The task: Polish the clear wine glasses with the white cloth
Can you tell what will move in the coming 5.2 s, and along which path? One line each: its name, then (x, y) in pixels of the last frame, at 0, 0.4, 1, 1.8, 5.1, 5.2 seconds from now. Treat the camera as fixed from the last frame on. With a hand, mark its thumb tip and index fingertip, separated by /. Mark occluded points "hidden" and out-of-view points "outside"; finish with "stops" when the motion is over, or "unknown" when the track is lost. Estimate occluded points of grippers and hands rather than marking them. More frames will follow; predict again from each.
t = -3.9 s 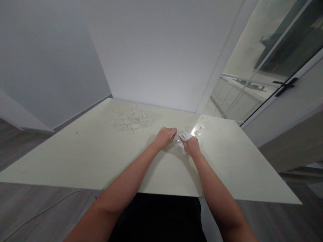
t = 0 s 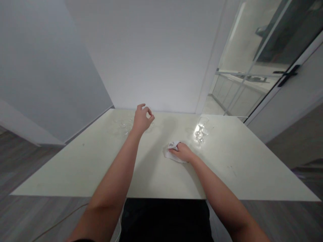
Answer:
white cloth: (173, 151) (173, 151) (172, 151) (177, 138) (178, 143) (178, 143)
clear wine glass: (146, 120) (154, 125) (158, 126) (171, 134) (178, 145) (178, 145)
left hand: (152, 116)/(151, 115) (143, 117)/(152, 120) (164, 119)/(156, 115) (177, 140)/(171, 128) unknown
right hand: (169, 150)/(173, 152) (169, 148)/(170, 149) (169, 149)/(170, 150) (175, 143)/(171, 140) (182, 138)/(182, 137) (183, 138)/(182, 136)

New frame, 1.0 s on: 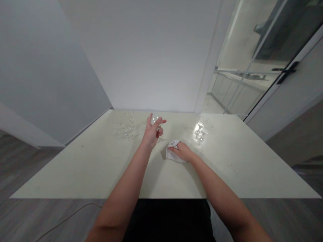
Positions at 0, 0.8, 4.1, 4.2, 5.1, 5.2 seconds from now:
white cloth: (172, 151) (177, 138) (178, 142) (178, 142) (182, 138) (181, 139)
clear wine glass: (157, 126) (170, 133) (178, 145) (178, 144) (178, 139) (177, 139)
left hand: (163, 119)/(156, 114) (177, 139)/(171, 127) unknown
right hand: (169, 148)/(170, 150) (175, 143)/(171, 140) (182, 137)/(182, 136) (182, 137)/(181, 136) (184, 134)/(181, 133) (183, 134)/(181, 133)

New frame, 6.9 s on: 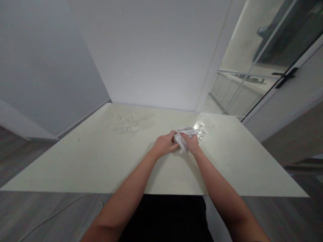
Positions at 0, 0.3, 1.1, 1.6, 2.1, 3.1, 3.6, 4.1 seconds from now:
white cloth: (183, 138) (183, 139) (177, 146) (173, 150) (177, 159) (174, 152) (179, 148) (182, 134)
left hand: (180, 144)/(177, 137) (180, 142)/(178, 143) (180, 136)/(176, 131) (178, 133)/(177, 131) (178, 136)/(181, 131) (182, 144)/(178, 127) (183, 144)/(180, 129) (178, 142)/(174, 133)
right hand: (182, 134)/(182, 133) (181, 138)/(182, 135) (176, 142)/(174, 139) (174, 142)/(172, 139) (173, 147)/(171, 145) (176, 141)/(175, 143) (178, 139)/(179, 143) (182, 138)/(179, 134)

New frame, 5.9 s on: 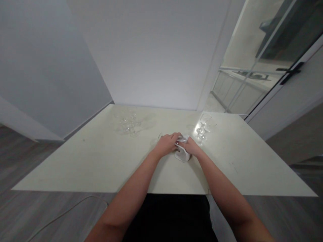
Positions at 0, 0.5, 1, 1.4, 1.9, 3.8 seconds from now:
white cloth: (183, 149) (182, 146) (183, 147) (182, 150) (183, 145) (177, 143)
clear wine glass: (177, 143) (175, 146) (176, 142) (175, 141) (176, 141) (208, 138)
left hand: (176, 144)/(180, 136) (176, 157)/(177, 147) (175, 144)/(177, 136) (176, 141)/(177, 134) (177, 143)/(179, 134) (216, 143)/(208, 133)
right hand: (177, 143)/(176, 142) (176, 145)/(178, 146) (178, 140)/(178, 141) (178, 137)/(177, 141) (179, 137)/(178, 141) (170, 145)/(177, 141)

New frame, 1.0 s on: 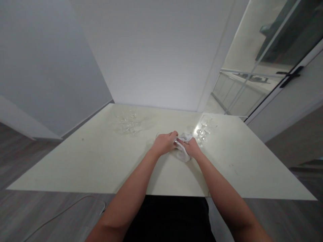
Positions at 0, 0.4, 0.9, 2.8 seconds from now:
white cloth: (183, 149) (181, 151) (183, 146) (177, 144)
clear wine glass: (176, 143) (175, 141) (176, 142) (208, 139)
left hand: (175, 145)/(177, 137) (176, 142)/(177, 135) (177, 144)/(179, 135) (215, 144)/(208, 134)
right hand: (178, 141)/(178, 142) (178, 138)/(177, 142) (179, 138)/(178, 142) (170, 146)/(177, 142)

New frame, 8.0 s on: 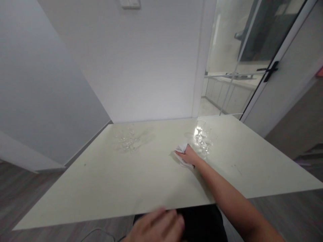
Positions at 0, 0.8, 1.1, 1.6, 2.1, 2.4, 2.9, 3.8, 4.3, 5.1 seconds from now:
white cloth: (182, 154) (182, 154) (176, 150) (180, 146) (183, 149) stops
clear wine glass: (133, 143) (137, 143) (146, 137) (174, 145) (177, 150) (177, 150) (176, 149) (177, 153) (176, 150) (176, 153)
right hand: (176, 151)/(180, 155) (178, 147)/(179, 152) (177, 153)/(175, 151) (178, 150)/(179, 142) (180, 150)/(181, 143) (182, 145)/(183, 140) (181, 145)/(183, 140) (181, 148)/(182, 142) (181, 146)/(184, 140) (182, 146)/(184, 141)

